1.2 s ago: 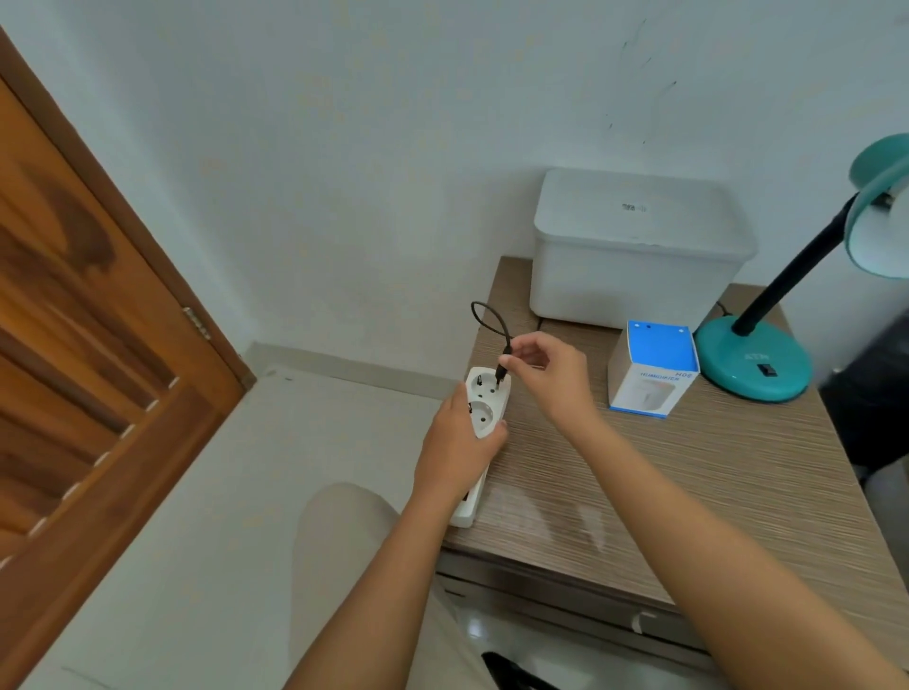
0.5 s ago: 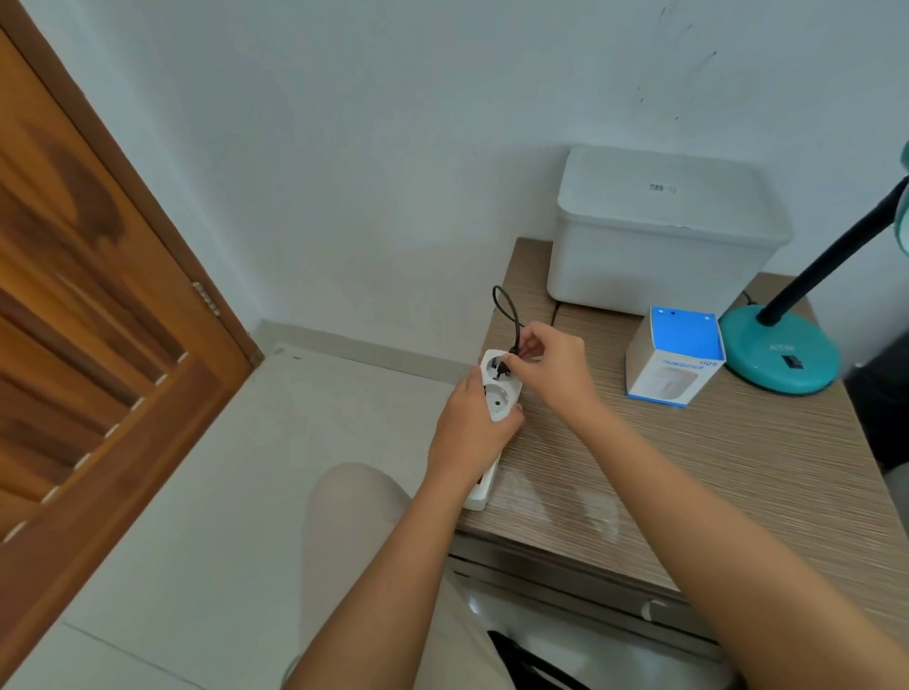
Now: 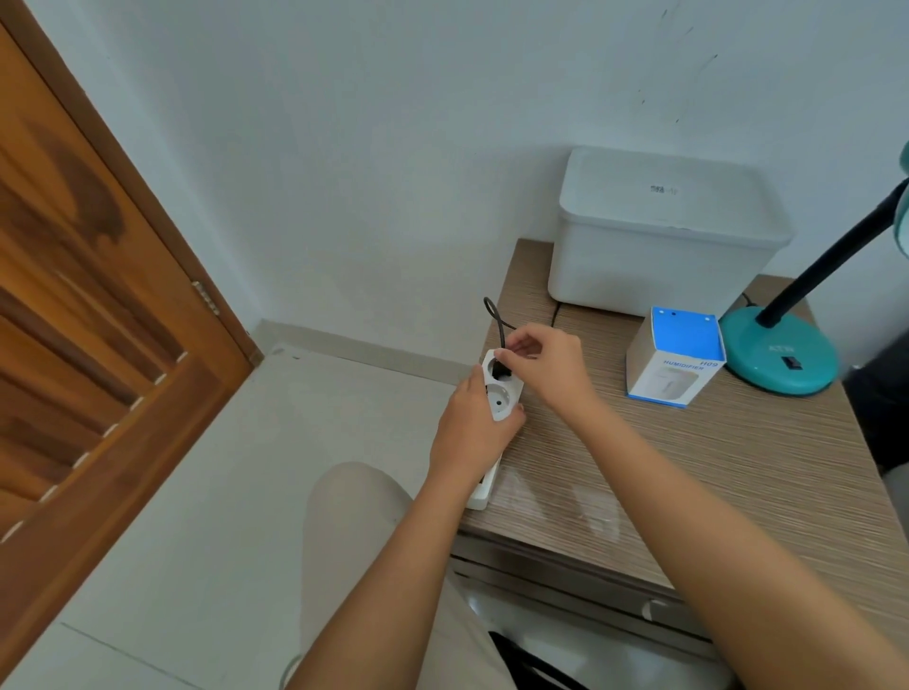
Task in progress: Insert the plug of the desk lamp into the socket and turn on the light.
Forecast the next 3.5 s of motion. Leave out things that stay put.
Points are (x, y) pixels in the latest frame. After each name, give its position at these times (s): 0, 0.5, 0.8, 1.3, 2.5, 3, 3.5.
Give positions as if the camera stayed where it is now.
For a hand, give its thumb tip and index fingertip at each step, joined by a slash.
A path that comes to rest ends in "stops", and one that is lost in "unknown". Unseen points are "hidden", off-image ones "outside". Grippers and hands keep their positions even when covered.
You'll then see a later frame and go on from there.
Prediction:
left hand: (520, 402)/(495, 365) (526, 403)/(497, 374) (515, 365)/(486, 346) (821, 312)/(781, 303) (786, 359)/(736, 320) stops
right hand: (497, 351)/(504, 348) (502, 357)/(501, 356) (560, 314)/(549, 317) (844, 342)/(830, 356) (805, 354)/(830, 331) (803, 352)/(826, 331) (802, 350)/(821, 333)

